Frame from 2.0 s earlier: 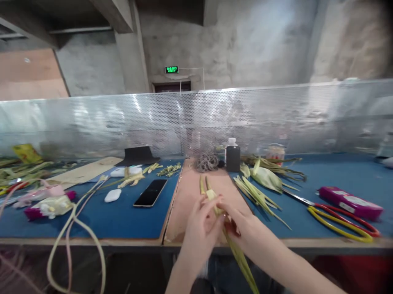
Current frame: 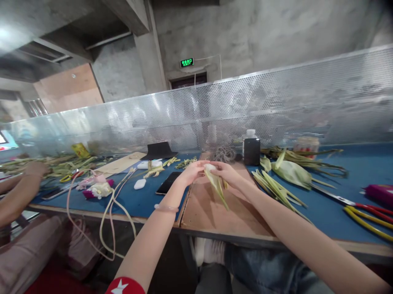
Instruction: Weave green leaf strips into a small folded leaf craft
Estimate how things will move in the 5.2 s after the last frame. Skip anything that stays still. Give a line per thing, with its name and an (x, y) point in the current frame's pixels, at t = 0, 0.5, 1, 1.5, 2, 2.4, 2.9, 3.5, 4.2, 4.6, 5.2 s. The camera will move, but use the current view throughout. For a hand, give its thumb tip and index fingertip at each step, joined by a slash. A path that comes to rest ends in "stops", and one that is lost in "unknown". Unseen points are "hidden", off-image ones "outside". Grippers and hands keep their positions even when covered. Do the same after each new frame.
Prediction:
large pale green corn husk: (216, 183) (211, 182) (207, 178) (206, 174) (201, 173) (201, 173) (201, 174) (206, 175) (208, 168) stops
right hand: (210, 171)/(207, 164) (210, 170)/(210, 167) (213, 166)/(215, 168) (213, 165)/(212, 160) (207, 171)/(208, 158) (206, 176)/(208, 158) (205, 178)/(208, 159) (208, 179)/(207, 162) (210, 171)/(212, 167) (211, 171)/(213, 155) (210, 175)/(210, 156)

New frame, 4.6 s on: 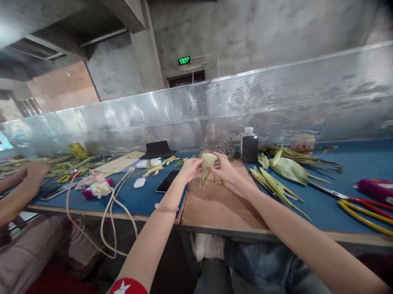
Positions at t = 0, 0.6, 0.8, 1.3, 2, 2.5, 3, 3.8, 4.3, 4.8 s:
left hand: (204, 160)/(205, 162) (204, 160)/(204, 161) (204, 160)/(202, 161) (204, 161)/(203, 161) (204, 161)/(203, 158) (209, 169)/(206, 154) (207, 163)/(204, 156) (206, 160)/(204, 159) stops
right hand: (210, 168)/(212, 153) (209, 173)/(209, 154) (209, 173)/(209, 153) (205, 178)/(203, 157) (205, 179)/(204, 161) (207, 174)/(206, 158) (206, 175)/(207, 158) (209, 172)/(208, 157) (211, 171)/(207, 156) (210, 170)/(208, 151)

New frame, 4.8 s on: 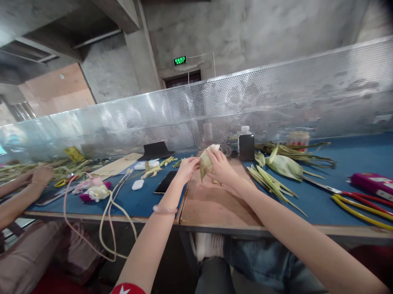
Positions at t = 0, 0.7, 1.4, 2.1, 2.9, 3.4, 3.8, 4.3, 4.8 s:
left hand: (202, 158)/(202, 161) (204, 162)/(205, 163) (207, 165)/(209, 162) (208, 167)/(211, 161) (208, 167)/(209, 166) (206, 163)/(209, 162) (207, 164)/(211, 161) (206, 167)/(210, 165) (206, 163)/(211, 164)
right hand: (207, 169)/(205, 151) (199, 180)/(206, 159) (204, 174)/(206, 158) (204, 172)/(208, 154) (207, 172)/(210, 152) (205, 175)/(208, 151) (204, 178)/(207, 153) (204, 181)/(206, 152) (203, 182)/(206, 151)

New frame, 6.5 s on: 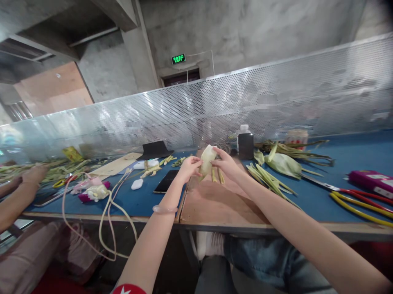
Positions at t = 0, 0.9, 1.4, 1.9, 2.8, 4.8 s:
large pale green corn husk: (207, 162) (207, 163) (207, 167) (207, 169) (212, 172) (291, 161)
left hand: (204, 162)/(201, 161) (203, 160)/(203, 162) (202, 159)/(204, 165) (203, 161)/(202, 163) (201, 153)/(204, 149) (202, 160)/(205, 163)
right hand: (212, 163)/(212, 147) (213, 161)/(213, 147) (213, 165)/(210, 149) (213, 167)/(208, 151) (212, 157)/(209, 154) (278, 149)/(286, 154)

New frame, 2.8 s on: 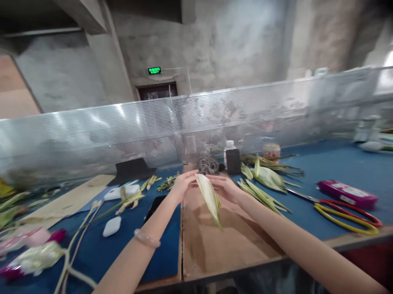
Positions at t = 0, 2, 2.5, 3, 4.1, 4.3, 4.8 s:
large pale green corn husk: (209, 196) (277, 175) stops
small pointed green corn husk: (257, 167) (257, 167) (257, 154) (205, 179) (204, 184) (206, 181) (204, 185)
left hand: (198, 177)/(199, 172) (198, 185)/(200, 186) (201, 186)/(202, 184) (209, 196)/(207, 189) (212, 199)/(206, 185) (211, 199)/(205, 183) (207, 195)/(204, 180)
right hand: (210, 182)/(205, 177) (264, 165)/(272, 170) (255, 156)/(254, 159) (209, 183)/(210, 189) (216, 186)/(206, 180) (214, 187)/(208, 177) (210, 191)/(205, 175)

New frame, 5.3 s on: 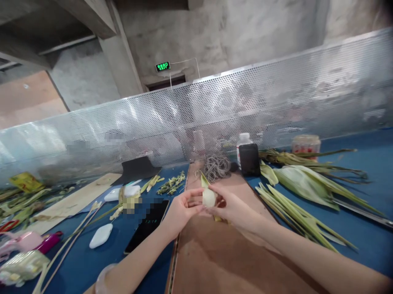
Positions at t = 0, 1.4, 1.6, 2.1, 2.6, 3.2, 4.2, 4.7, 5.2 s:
small pointed green corn husk: (208, 194) (208, 201) (206, 198) (204, 206) (204, 217) (201, 216) (203, 210) stops
left hand: (207, 207)/(205, 191) (205, 208)/(200, 208) (203, 207)/(199, 207) (209, 214)/(206, 205) (211, 215)/(213, 211) (208, 210)/(212, 207) (203, 200)/(209, 201) (202, 200)/(208, 204) (203, 204)/(203, 204)
right hand: (207, 208)/(205, 188) (208, 202)/(213, 214) (207, 200)/(209, 211) (216, 194)/(210, 186) (217, 203)/(204, 196) (210, 205)/(202, 195) (210, 202)/(205, 198) (208, 204)/(203, 196) (206, 204)/(203, 200)

